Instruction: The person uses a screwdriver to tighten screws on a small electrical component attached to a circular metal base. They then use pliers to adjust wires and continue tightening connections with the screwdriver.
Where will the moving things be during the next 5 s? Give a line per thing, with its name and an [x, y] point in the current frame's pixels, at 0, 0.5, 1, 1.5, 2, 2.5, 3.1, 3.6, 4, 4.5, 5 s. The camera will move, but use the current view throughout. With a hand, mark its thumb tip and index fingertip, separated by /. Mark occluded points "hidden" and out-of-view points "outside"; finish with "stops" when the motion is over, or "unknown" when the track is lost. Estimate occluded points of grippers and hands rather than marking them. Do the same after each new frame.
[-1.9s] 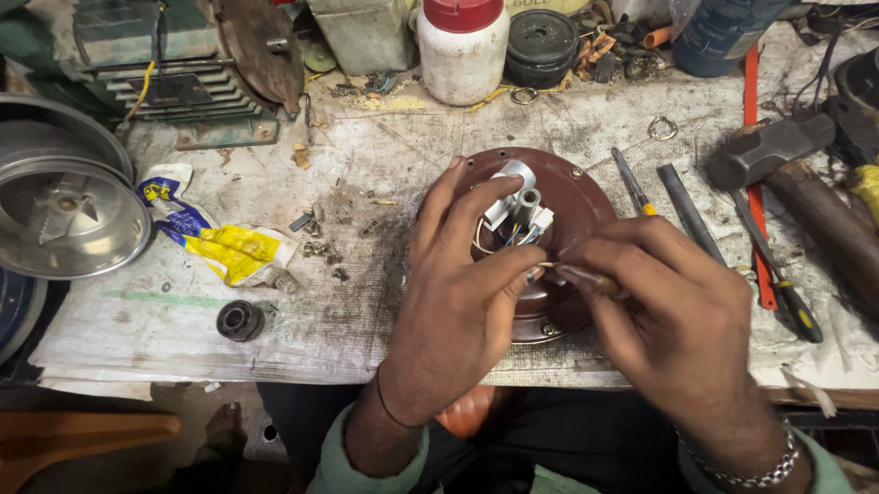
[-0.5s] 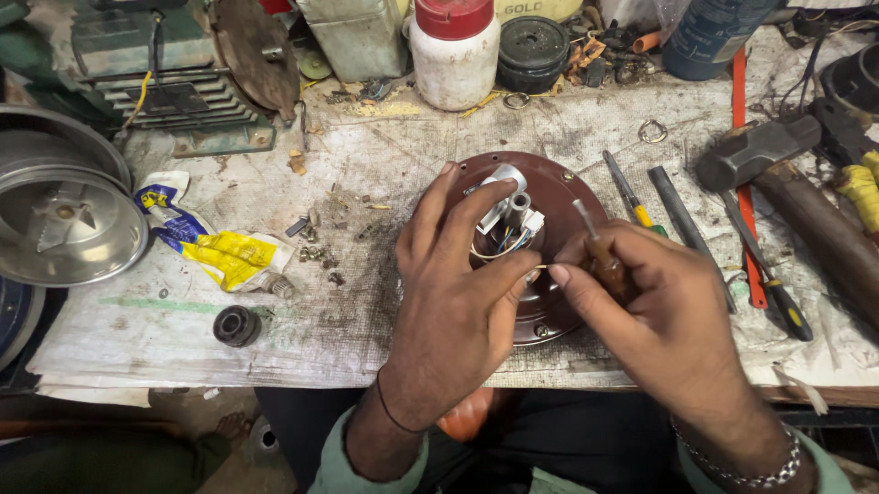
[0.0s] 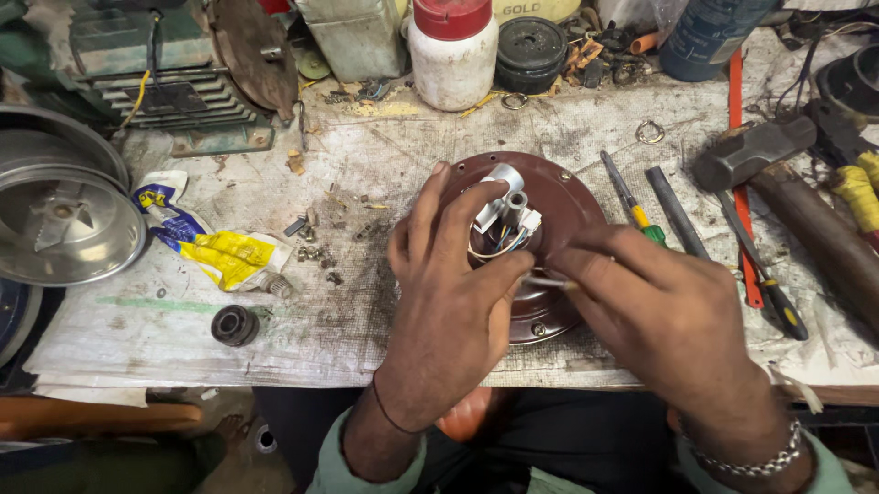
small amber-handled screwdriver: [577, 287] [598, 264] [589, 256] [588, 265] [561, 284] [569, 282] [621, 270] [607, 273] [601, 270] stops
left hand: [513, 289]/[529, 271] [523, 284]/[528, 263] [523, 287]/[529, 268] [510, 295]/[516, 274] [504, 276]/[507, 250] [507, 267]/[514, 243] [504, 263]/[502, 244] [503, 264]/[501, 246] [500, 263]/[500, 248] [500, 259]/[500, 243] [500, 258]/[501, 240]
right hand: [562, 284]/[558, 256] [562, 268]/[570, 238] [557, 273]/[563, 266] [563, 273]/[561, 241] [556, 304]/[523, 229] [554, 270]/[549, 244] [619, 301]/[622, 255] [602, 291]/[601, 252] [606, 282]/[600, 255] [598, 283]/[591, 253] [583, 289]/[581, 247]

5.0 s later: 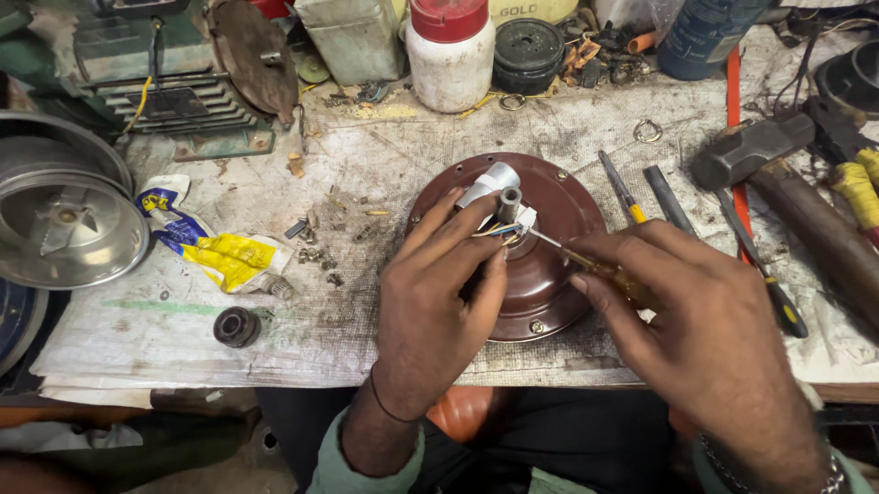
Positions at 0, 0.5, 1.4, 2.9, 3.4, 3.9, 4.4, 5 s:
left hand: [500, 258]/[500, 240] [499, 255]/[497, 239] [496, 255]/[496, 236] [498, 244]/[490, 237] [497, 242]/[492, 229] stops
right hand: [582, 288]/[580, 246] [587, 289]/[589, 250] [582, 292]/[581, 250] [570, 286]/[568, 247] [573, 287]/[576, 249] [571, 284]/[569, 250] [569, 288]/[567, 244] [562, 284]/[564, 246]

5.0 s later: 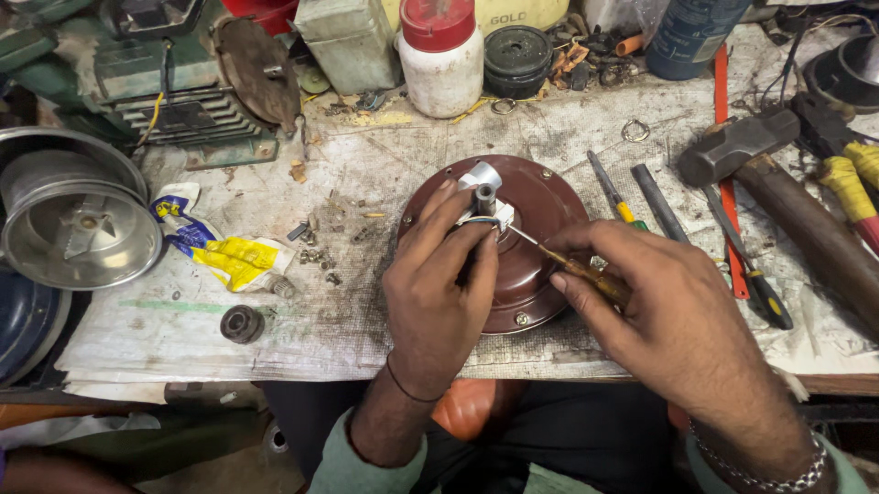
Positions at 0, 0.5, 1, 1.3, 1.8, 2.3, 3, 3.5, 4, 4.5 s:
small amber-handled screwdriver: [574, 266] [574, 262] [576, 265] [577, 263] [576, 264] [577, 263] [575, 263] [585, 261] [641, 224] [652, 215]
left hand: [490, 239]/[484, 224] [489, 245]/[482, 227] [487, 244]/[484, 229] [490, 242]/[484, 229] [486, 243]/[482, 229] [490, 243]/[486, 228] [495, 241]/[490, 229] [494, 238]/[490, 226] [494, 250]/[490, 228] [426, 251]/[445, 228]
right hand: [552, 281]/[555, 243] [555, 278]/[556, 243] [560, 278]/[578, 254] [564, 284]/[580, 265] [554, 273]/[557, 237] [564, 282]/[569, 246] [563, 279]/[565, 250] [570, 273]/[567, 231] [631, 241]/[632, 192] [644, 238]/[662, 190]

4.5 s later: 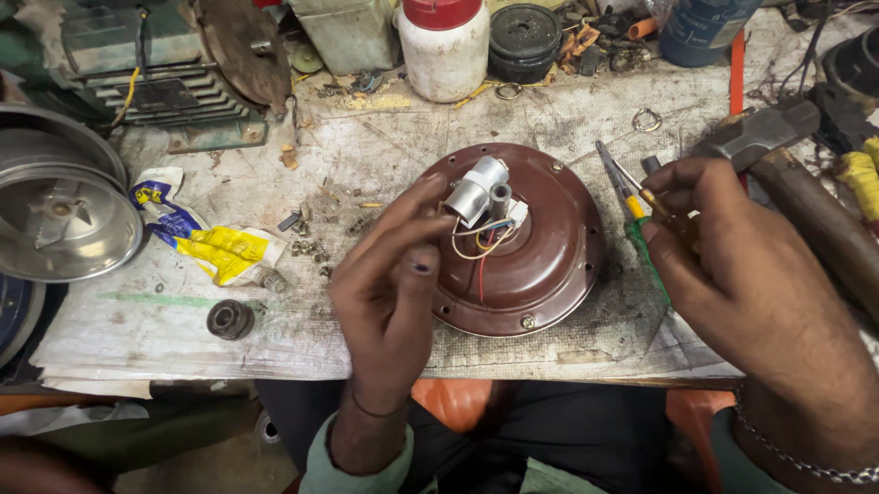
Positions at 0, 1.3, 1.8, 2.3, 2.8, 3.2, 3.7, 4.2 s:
maroon round fan motor with capacitor: [505, 239] [496, 226] [497, 225] [503, 225] [533, 225] [503, 207] [505, 188] [495, 185]
small amber-handled screwdriver: [659, 210] [626, 216] [600, 222] [618, 218] [628, 222] [636, 226] [655, 193] [588, 278]
left hand: [426, 245]/[447, 221] [477, 299]/[427, 200] [493, 292]/[446, 197] [497, 303]/[409, 176] [517, 323]/[456, 204] [444, 256]/[412, 174] [463, 263]/[444, 194] [434, 253]/[422, 201]
right hand: [651, 233]/[671, 184] [575, 261]/[602, 150] [586, 253]/[615, 160] [605, 249]/[617, 187] [642, 241]/[641, 214] [606, 253]/[613, 170] [637, 220]/[637, 147] [562, 289]/[581, 277]

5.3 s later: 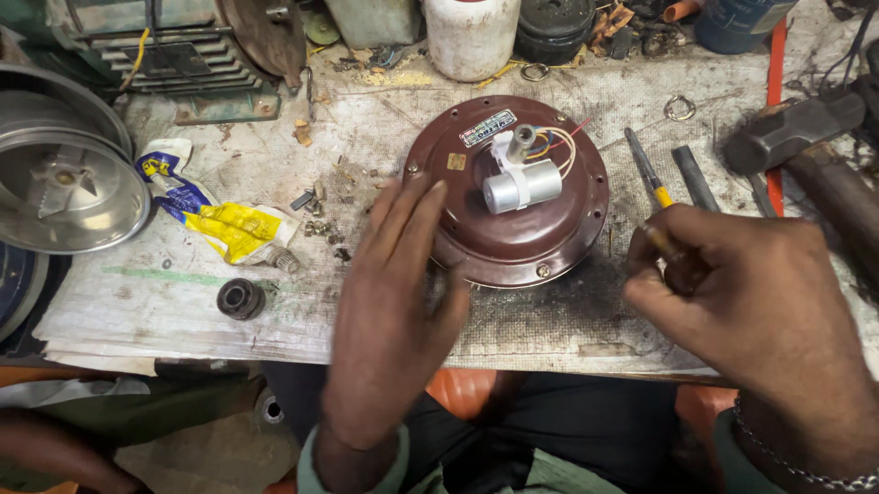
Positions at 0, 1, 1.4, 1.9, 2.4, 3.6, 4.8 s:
maroon round fan motor with capacitor: [505, 191] [518, 216] [529, 240] [523, 239] [534, 240] [521, 237] [536, 239]
small amber-handled screwdriver: [668, 251] [692, 235] [695, 235] [659, 249] [624, 277] [633, 254] [697, 213]
left hand: [457, 270]/[437, 183] [516, 199]/[523, 160] [500, 224]/[548, 187] [503, 255]/[517, 189] [500, 257]/[504, 235] [525, 239]/[529, 226] [504, 266]/[510, 245]
right hand: [633, 281]/[654, 261] [664, 257]/[660, 232] [649, 253]/[646, 224] [584, 267]/[605, 239] [576, 271]/[584, 229] [565, 243]/[616, 211] [662, 229]/[659, 205]

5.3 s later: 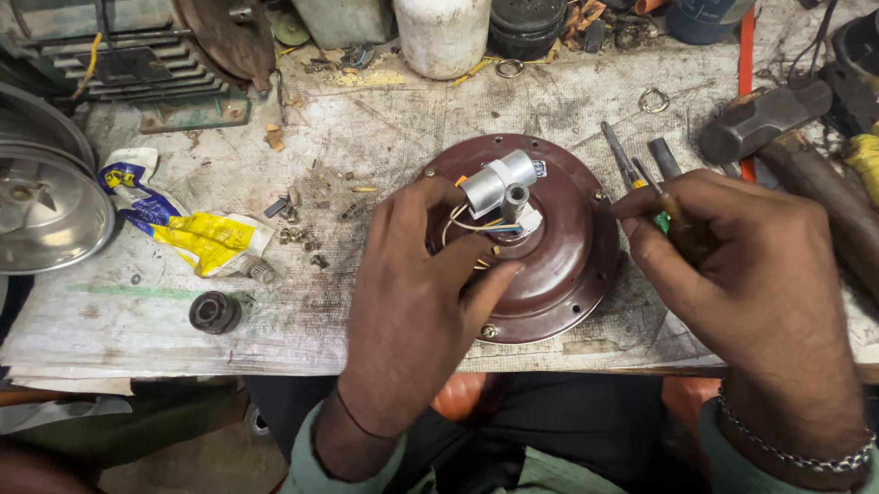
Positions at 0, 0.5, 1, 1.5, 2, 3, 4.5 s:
small amber-handled screwdriver: [673, 213] [649, 229] [597, 283] [600, 284] [603, 249] [587, 250] [587, 246]
left hand: [513, 274]/[486, 248] [502, 257]/[493, 240] [520, 279]/[520, 266] [518, 287]/[521, 267] [509, 258]/[510, 241] [504, 249]/[502, 239] [512, 253]/[507, 236]
right hand: [640, 232]/[632, 207] [618, 245]/[604, 222] [549, 285]/[550, 251] [548, 284]/[550, 252] [556, 258]/[561, 221] [545, 263]/[556, 220] [547, 262]/[558, 218]

